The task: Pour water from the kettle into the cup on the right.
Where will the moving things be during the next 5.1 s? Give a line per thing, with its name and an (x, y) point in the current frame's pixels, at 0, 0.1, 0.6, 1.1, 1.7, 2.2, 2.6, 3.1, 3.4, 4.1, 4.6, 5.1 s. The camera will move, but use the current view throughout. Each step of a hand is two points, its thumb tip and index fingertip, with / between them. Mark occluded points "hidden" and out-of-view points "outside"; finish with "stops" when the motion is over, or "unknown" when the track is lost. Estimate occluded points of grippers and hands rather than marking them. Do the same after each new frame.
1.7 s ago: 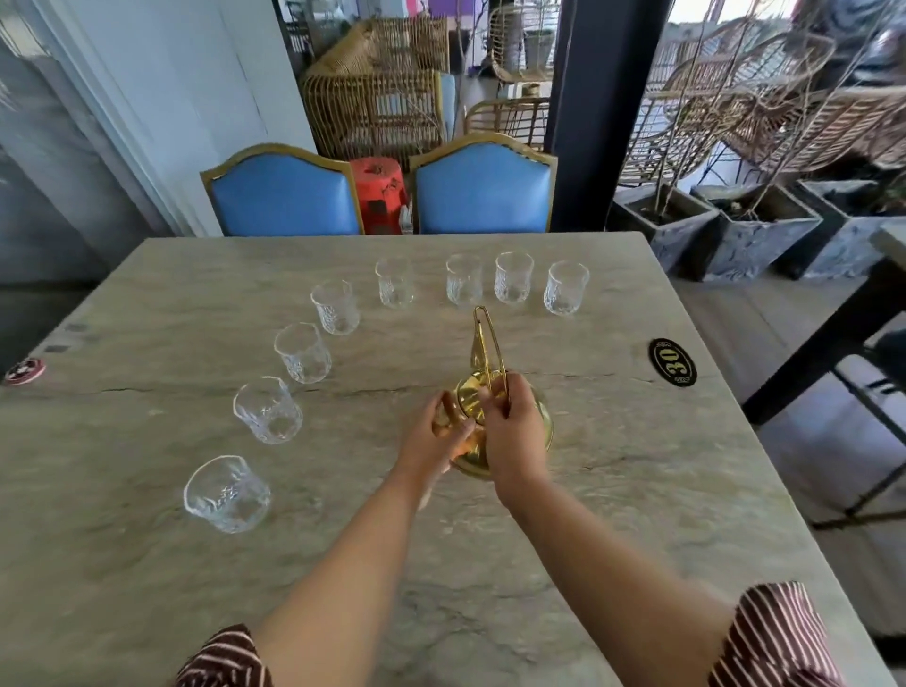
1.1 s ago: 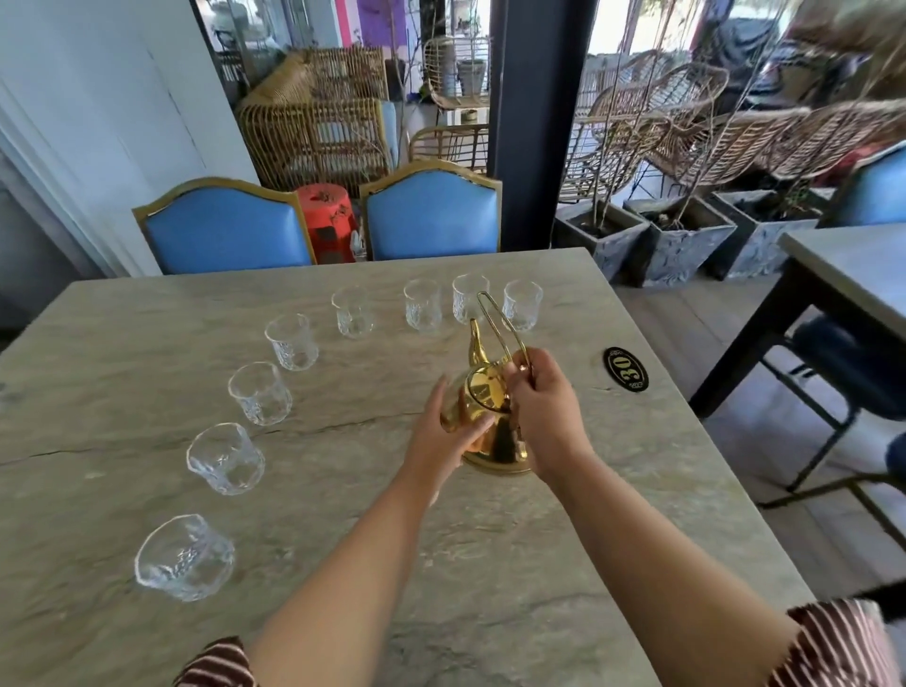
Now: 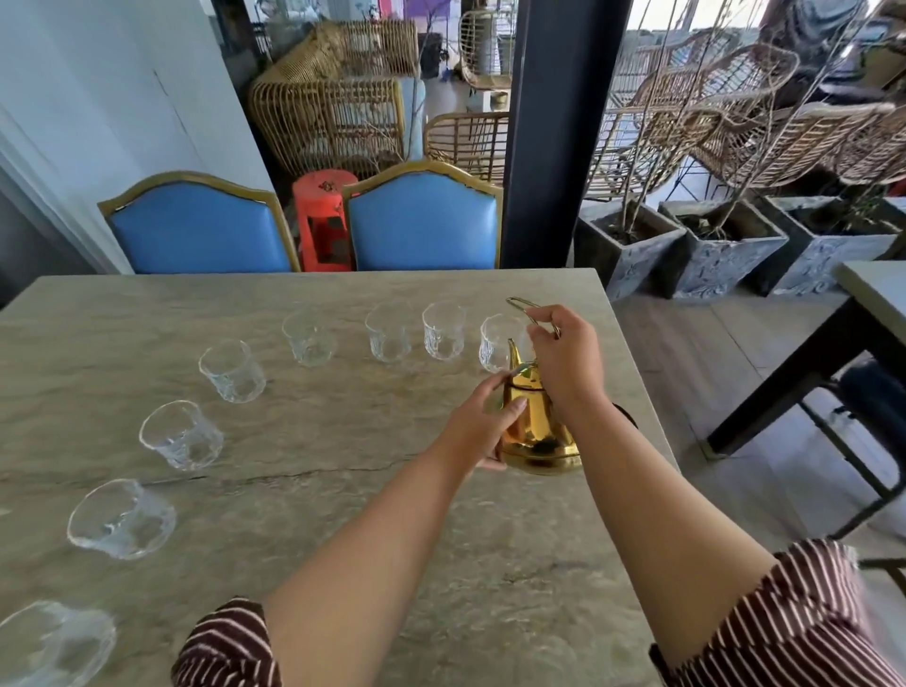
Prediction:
golden kettle: (537, 419) (539, 418) (540, 417) (537, 418) (531, 417) (512, 423) (457, 411) (427, 392) (428, 392) (432, 392) (435, 392) (441, 391)
left hand: (523, 400)/(509, 371) (527, 399)/(510, 371) (531, 397)/(515, 368) (525, 398)/(510, 370) (519, 401)/(505, 369) (508, 411)/(488, 369) (459, 400)/(438, 359) (422, 369)/(419, 346) (421, 369)/(419, 347) (424, 370)/(423, 350) (427, 369)/(425, 350) (432, 370)/(431, 350)
right hand: (538, 321)/(533, 307) (542, 319)/(536, 304) (543, 317)/(537, 302) (533, 318)/(527, 305) (535, 322)/(529, 307) (529, 355)/(525, 335) (473, 336)/(468, 317) (438, 298)/(437, 285) (438, 295)/(436, 283) (438, 292)/(435, 280) (440, 290)/(437, 280) (446, 288)/(443, 277)

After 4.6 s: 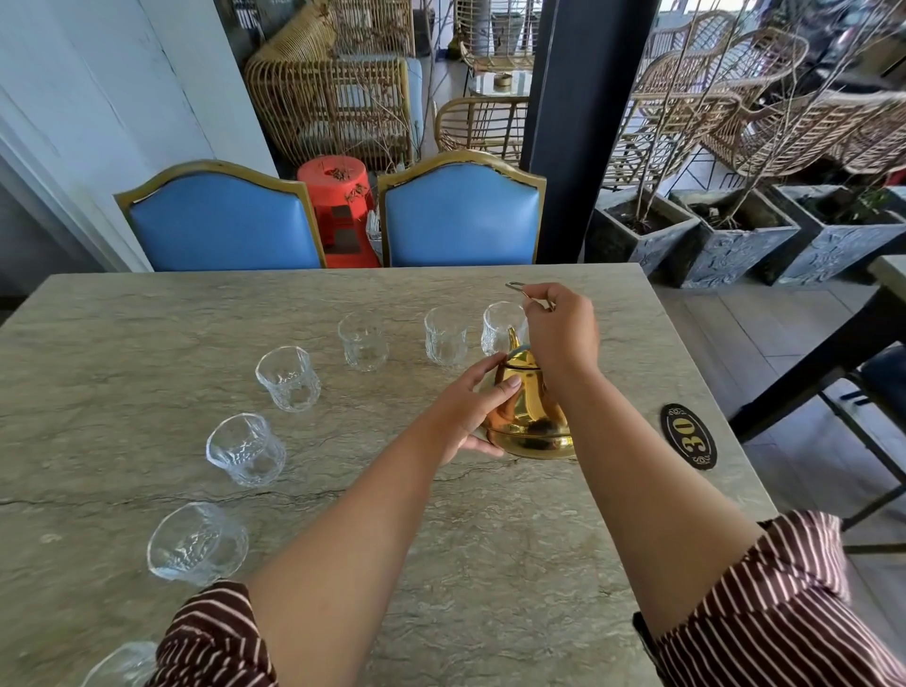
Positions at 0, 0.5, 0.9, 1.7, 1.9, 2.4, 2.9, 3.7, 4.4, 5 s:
golden kettle: (528, 404) (535, 403) (535, 406) (506, 402) (490, 400) (479, 402) (480, 403) (480, 401) (484, 404) (445, 401)
left hand: (522, 380)/(508, 358) (529, 381)/(515, 358) (533, 390)/(515, 361) (504, 401)/(475, 356) (484, 395)/(460, 357) (471, 386)/(458, 358) (470, 385)/(458, 359) (469, 383)/(457, 357) (477, 390)/(463, 358) (439, 397)/(421, 358)
right hand: (534, 297)/(526, 285) (542, 295)/(534, 282) (543, 304)/(536, 293) (516, 320)/(506, 307) (487, 306)/(478, 296) (468, 301)/(461, 292) (469, 299)/(460, 291) (466, 294)/(458, 288) (480, 304)/(472, 296) (444, 315)/(435, 303)

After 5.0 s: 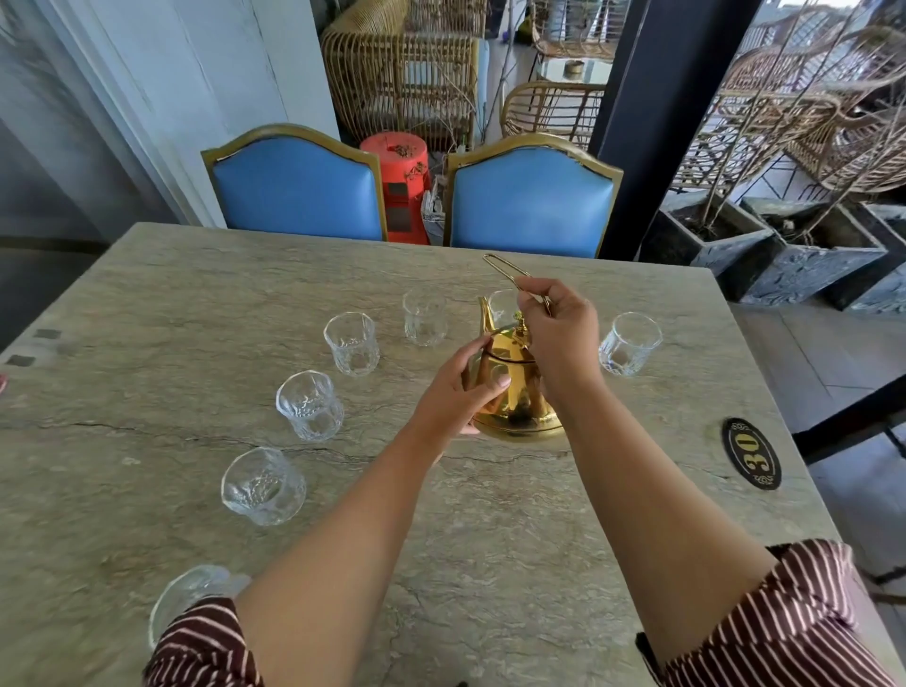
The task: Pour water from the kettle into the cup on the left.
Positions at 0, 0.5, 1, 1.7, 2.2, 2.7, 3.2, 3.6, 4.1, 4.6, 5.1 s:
golden kettle: (514, 382) (465, 375) (470, 374) (470, 371) (471, 371) (471, 375) (466, 387) (434, 400) (415, 406) (410, 405) (408, 404)
left hand: (508, 377)/(492, 337) (459, 359)/(439, 331) (462, 353)/(443, 329) (461, 351)/(440, 329) (460, 351)/(441, 331) (462, 357)/(440, 332) (460, 379)/(436, 337) (421, 394)/(394, 358) (401, 392)/(376, 364) (393, 387)/(369, 361) (391, 386)/(368, 362)
right hand: (525, 295)/(517, 282) (447, 273)/(439, 265) (444, 266)/(434, 260) (441, 263)/(430, 261) (439, 263)/(429, 262) (445, 266)/(436, 263) (465, 294)/(454, 285) (408, 304)/(396, 296) (366, 304)/(356, 301) (355, 301)/(347, 301) (352, 299)/(343, 300)

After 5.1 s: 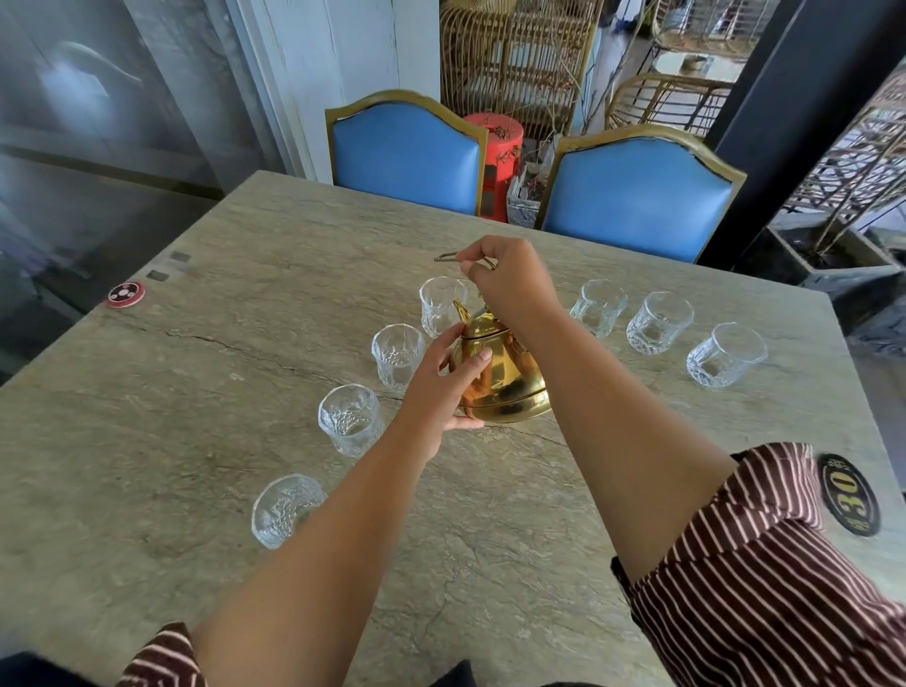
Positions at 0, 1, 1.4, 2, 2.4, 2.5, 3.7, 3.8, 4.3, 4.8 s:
golden kettle: (500, 368) (495, 369) (496, 375) (495, 399) (486, 435) (483, 438) (468, 438) (467, 437) (463, 437) (453, 439)
left hand: (488, 348)/(465, 322) (486, 346)/(462, 323) (489, 353)/(465, 327) (485, 391)/(452, 342) (483, 426)/(443, 378) (482, 429)/(440, 381) (462, 419)/(428, 380) (460, 420)/(427, 380) (454, 418)/(422, 380) (442, 419)/(416, 381)
right hand: (467, 258)/(457, 259) (457, 257)/(449, 260) (468, 262)/(458, 261) (488, 301)/(478, 293) (446, 329)/(435, 325) (435, 329)/(426, 327) (415, 319)/(407, 323) (415, 320)/(407, 324) (407, 317)/(400, 322) (396, 315)/(388, 321)

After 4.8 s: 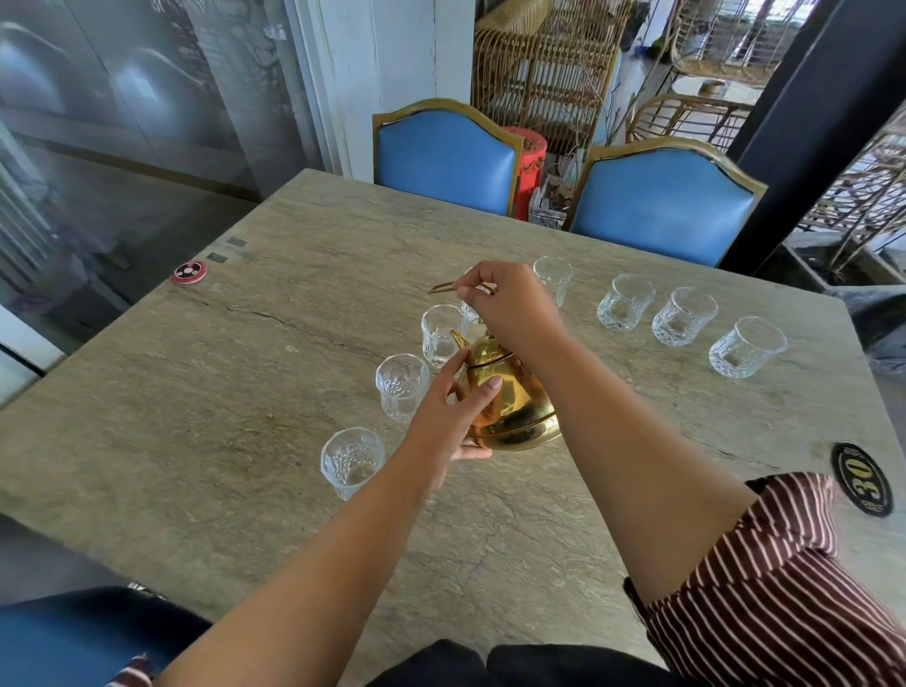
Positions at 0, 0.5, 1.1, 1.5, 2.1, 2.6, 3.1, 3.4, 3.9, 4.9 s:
golden kettle: (507, 395) (516, 405) (518, 451) (499, 459) (497, 465) (497, 469) (499, 470) (497, 468) (496, 469) (472, 579)
left hand: (499, 375)/(470, 347) (514, 391)/(475, 352) (512, 443)/(465, 399) (495, 446)/(454, 408) (491, 447)/(450, 411) (490, 450)/(449, 414) (489, 451)/(452, 419) (487, 449)/(451, 415) (486, 451)/(448, 416) (478, 582)/(421, 493)
right hand: (463, 282)/(454, 288) (490, 300)/(483, 299) (477, 350)/(467, 351) (437, 353)/(432, 361) (429, 352)/(423, 358) (428, 352)/(421, 360) (429, 352)/(423, 358) (430, 349)/(421, 354) (429, 349)/(421, 354) (411, 457)/(406, 460)

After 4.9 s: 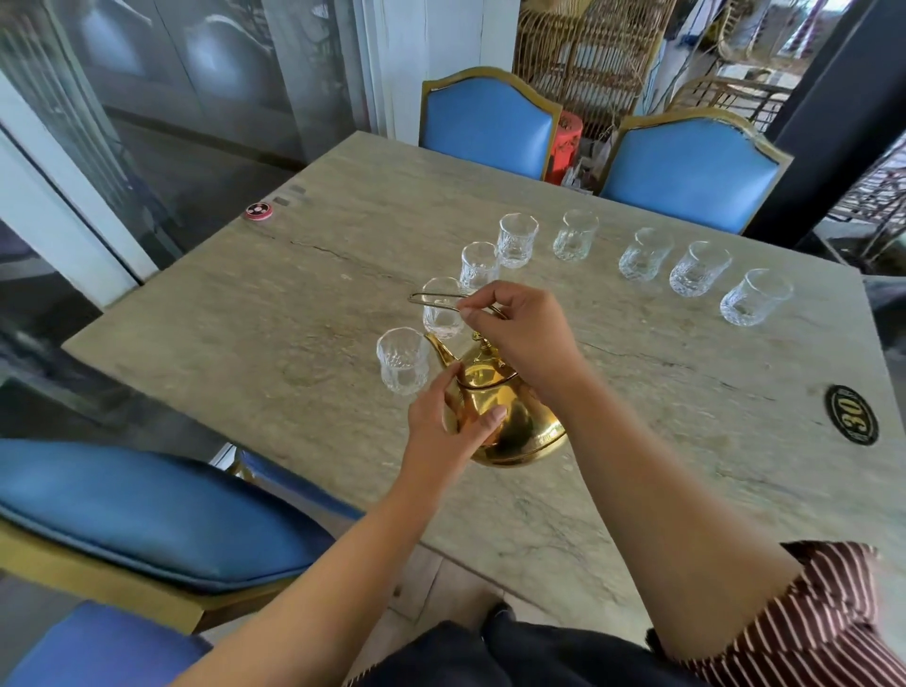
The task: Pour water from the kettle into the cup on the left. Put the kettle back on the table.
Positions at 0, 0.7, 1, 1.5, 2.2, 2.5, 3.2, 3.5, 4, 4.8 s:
golden kettle: (504, 407) (477, 421) (475, 423) (473, 424) (467, 422) (466, 422) (471, 435) (488, 456) (605, 438) (671, 395)
left hand: (509, 405)/(464, 357) (476, 408)/(443, 367) (470, 411)/(437, 373) (468, 410)/(434, 375) (456, 406)/(428, 373) (456, 406)/(427, 374) (463, 424)/(431, 379) (475, 460)/(449, 393) (591, 451)/(572, 376) (650, 405)/(650, 356)
right hand: (464, 308)/(460, 309) (420, 313)/(417, 318) (413, 314)/(412, 320) (410, 313)/(408, 321) (401, 309)/(400, 316) (399, 308)/(398, 318) (424, 323)/(424, 330) (477, 360)/(482, 350) (626, 377)/(638, 390) (690, 344)/(697, 362)

